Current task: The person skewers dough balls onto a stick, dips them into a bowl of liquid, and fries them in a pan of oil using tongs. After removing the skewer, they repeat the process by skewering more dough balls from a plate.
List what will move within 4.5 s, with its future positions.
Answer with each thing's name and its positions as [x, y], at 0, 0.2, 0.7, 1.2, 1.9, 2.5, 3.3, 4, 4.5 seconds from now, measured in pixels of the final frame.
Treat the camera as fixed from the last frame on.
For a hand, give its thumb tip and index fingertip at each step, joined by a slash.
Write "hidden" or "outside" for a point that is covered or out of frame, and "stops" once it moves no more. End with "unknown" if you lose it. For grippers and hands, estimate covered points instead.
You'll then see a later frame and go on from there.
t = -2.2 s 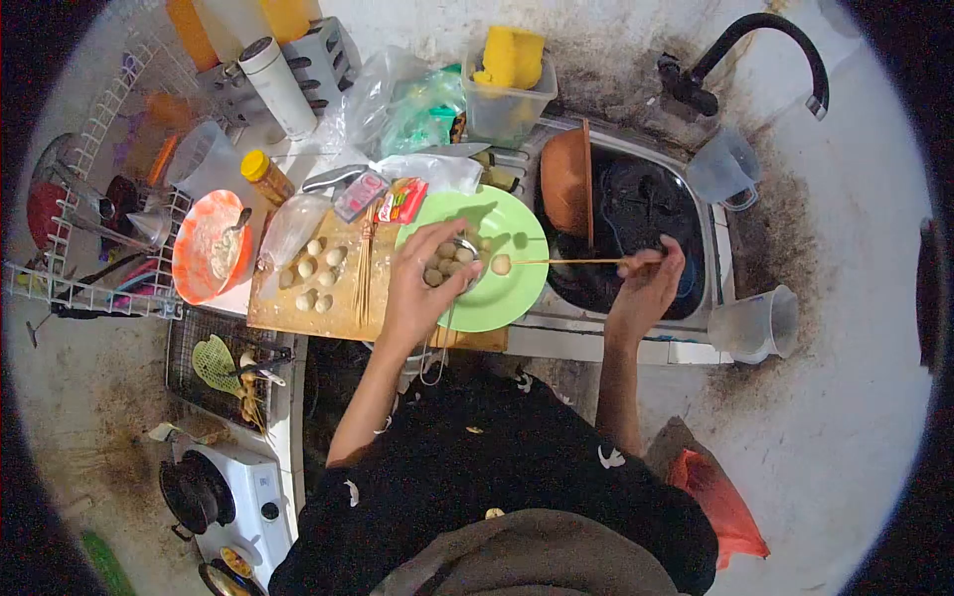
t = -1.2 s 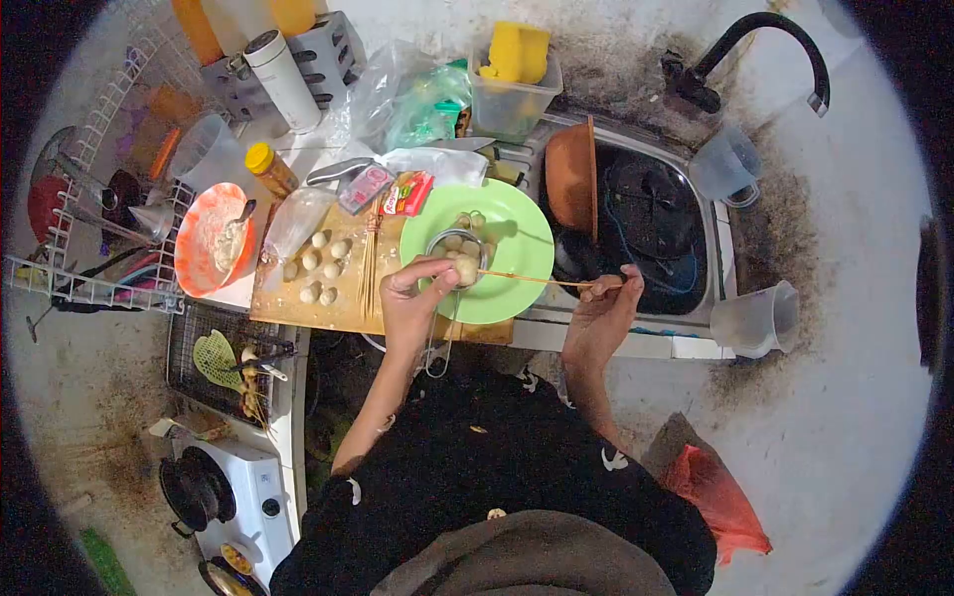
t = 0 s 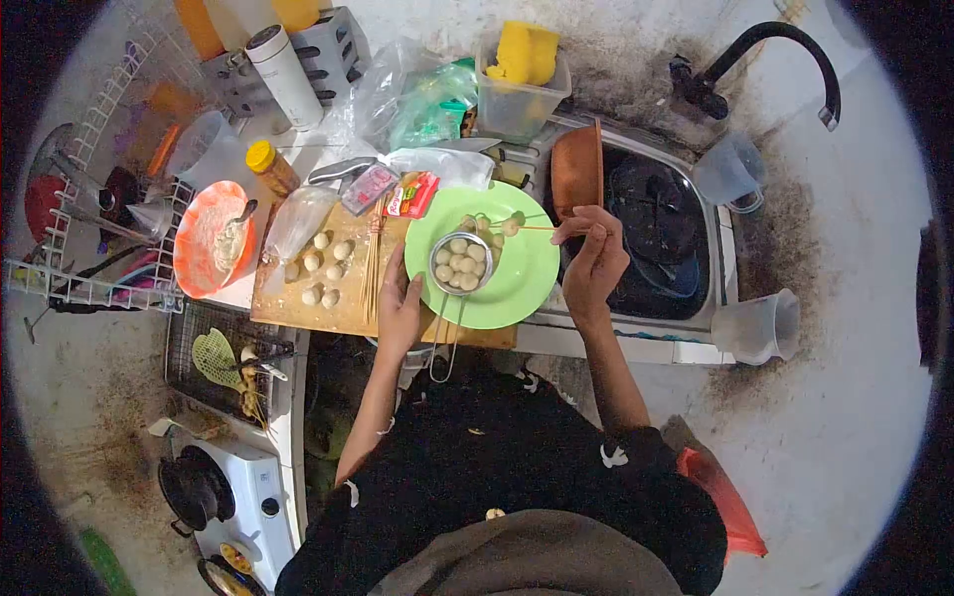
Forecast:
wooden skewer with dough balls: [529, 228] [526, 226] [512, 217] [488, 213] [526, 206] [529, 216] [567, 273] [552, 366] [565, 350]
left hand: [420, 277]/[402, 243] [421, 276]/[404, 243] [421, 276]/[404, 243] [421, 275]/[405, 246] [421, 277]/[405, 243] [421, 275]/[404, 243] [437, 298]/[400, 244] stops
right hand: [596, 222]/[573, 217] [595, 219]/[567, 217] [563, 193]/[545, 183] [503, 183]/[491, 165] [575, 180]/[562, 171] [560, 196]/[551, 180] [604, 333]/[601, 317] [572, 411]/[577, 402] [607, 388]/[607, 376]

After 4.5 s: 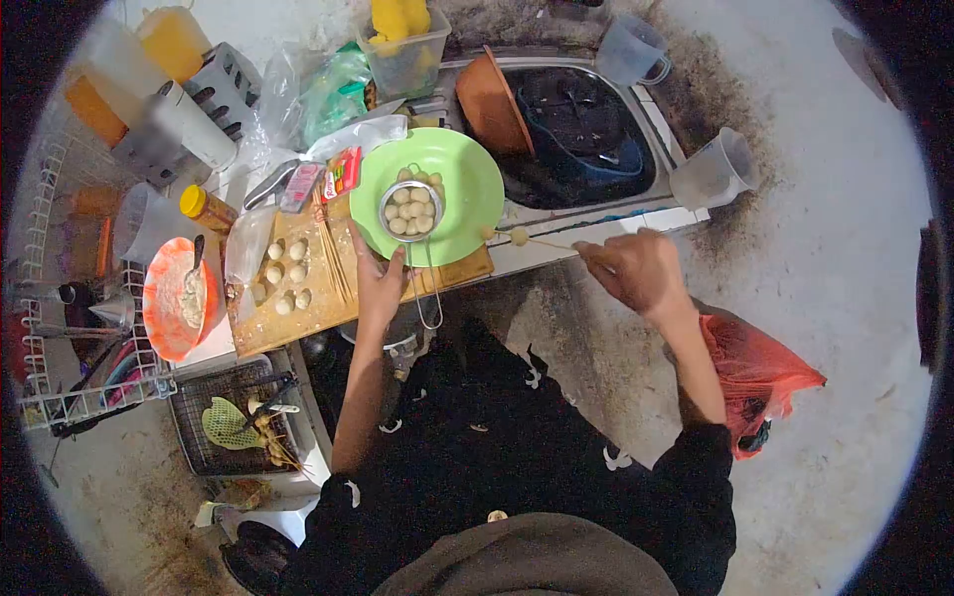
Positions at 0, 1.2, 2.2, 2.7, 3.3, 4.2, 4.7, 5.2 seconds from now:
wooden skewer with dough balls: [537, 240] [533, 259] [520, 265] [554, 242] [457, 149] [440, 145] [440, 145] [422, 146]
right hand: [593, 258]/[588, 248] [577, 293]/[571, 278] [556, 296]/[554, 282] [609, 272]/[604, 261] [502, 140]/[500, 135] [477, 122]/[477, 123] [474, 124]/[481, 123] [442, 115]/[446, 108]

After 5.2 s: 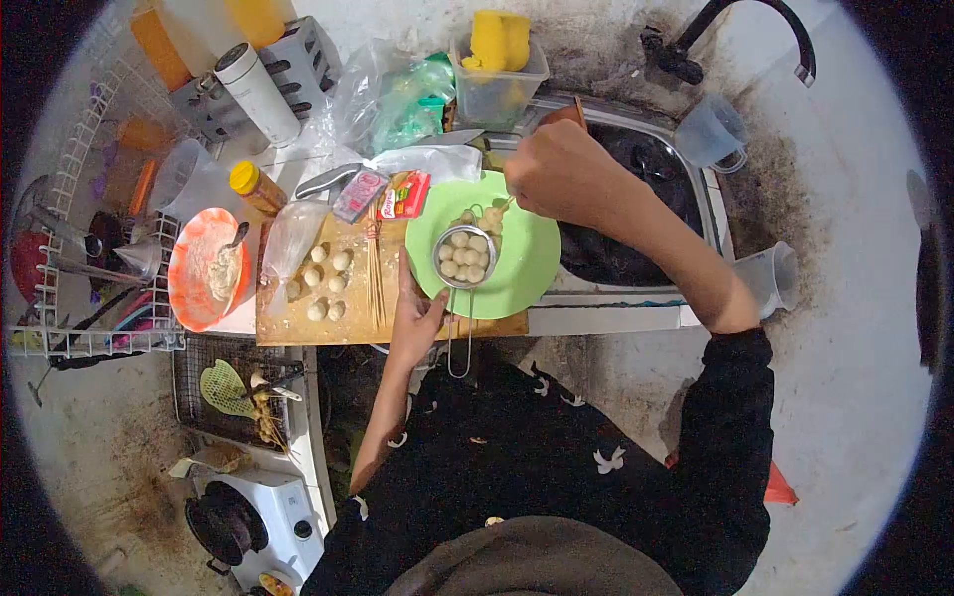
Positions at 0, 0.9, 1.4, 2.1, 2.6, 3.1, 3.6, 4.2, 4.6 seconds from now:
wooden skewer with dough balls: [498, 210] [580, 302] [579, 326] [578, 330] [561, 331] [572, 334] [580, 326] [560, 305] [564, 282]
right hand: [527, 184]/[532, 177] [630, 332]/[626, 321] [616, 359]/[616, 348] [616, 364]/[613, 355] [600, 362]/[597, 352] [612, 368]/[609, 360] [628, 355]/[625, 343] [605, 300]/[619, 304] [621, 294]/[616, 289]

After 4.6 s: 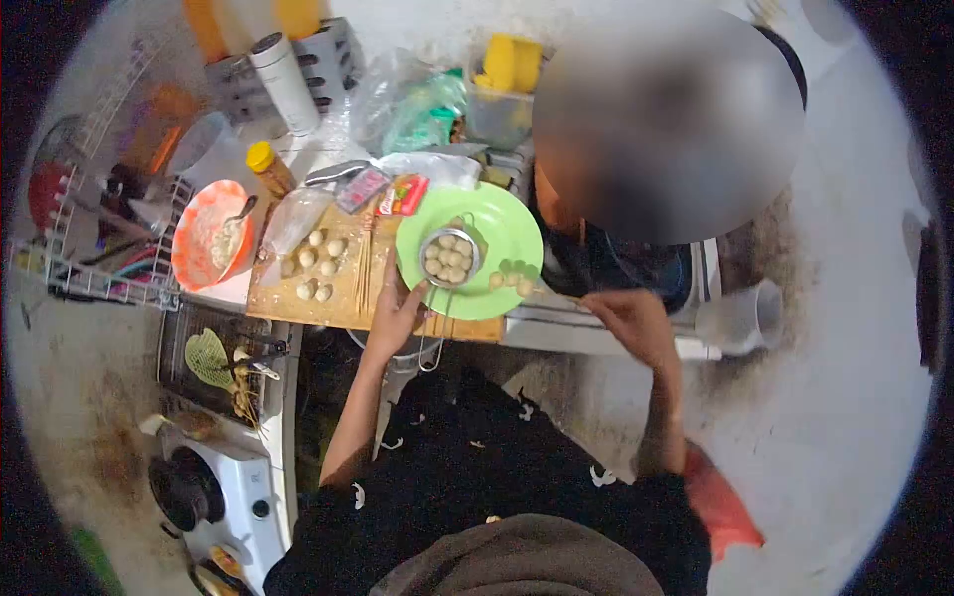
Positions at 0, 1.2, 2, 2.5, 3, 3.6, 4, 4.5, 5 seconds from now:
wooden skewer with dough balls: [537, 289] [260, 571] outside outside stops
black and steel tongs: [259, 355] [259, 355] [259, 355] [259, 355] [259, 355] [240, 345] [241, 335] [172, 416] [205, 583]
left hand: [422, 286]/[390, 243] outside/[312, 589] outside outside outside/[276, 589] [264, 532]/[263, 519] [247, 519]/[244, 507] [262, 582]/[270, 576] outside
right hand: [592, 308]/[589, 303] [294, 591]/[291, 587] outside outside [269, 567]/[260, 557] [249, 372]/[243, 340] [252, 366]/[248, 329] [187, 471]/[184, 447] outside/[210, 589]

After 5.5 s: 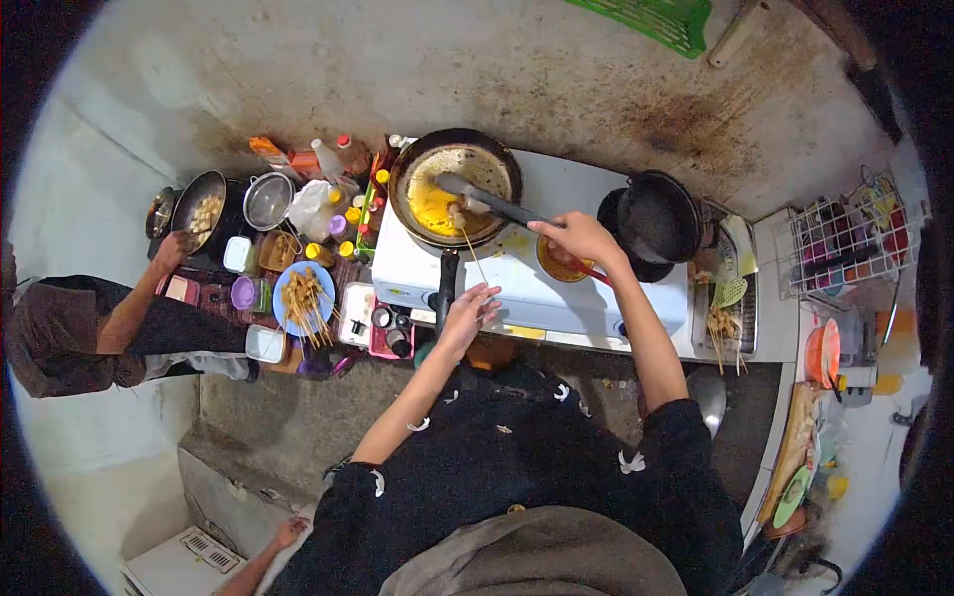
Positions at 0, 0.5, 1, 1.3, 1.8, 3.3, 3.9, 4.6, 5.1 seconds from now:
left hand: [485, 289]/[489, 284] [481, 282]/[485, 276] [482, 290]/[491, 289] [452, 328]/[462, 321] [436, 344]/[425, 326] [439, 345]/[433, 329] stops
right hand: [534, 227]/[560, 240] [537, 227]/[561, 243] [535, 232]/[553, 250] [538, 240]/[555, 252] [537, 244]/[547, 247] [532, 241]/[543, 249] [524, 240]/[534, 247] [525, 235]/[535, 246] [532, 238]/[542, 249]

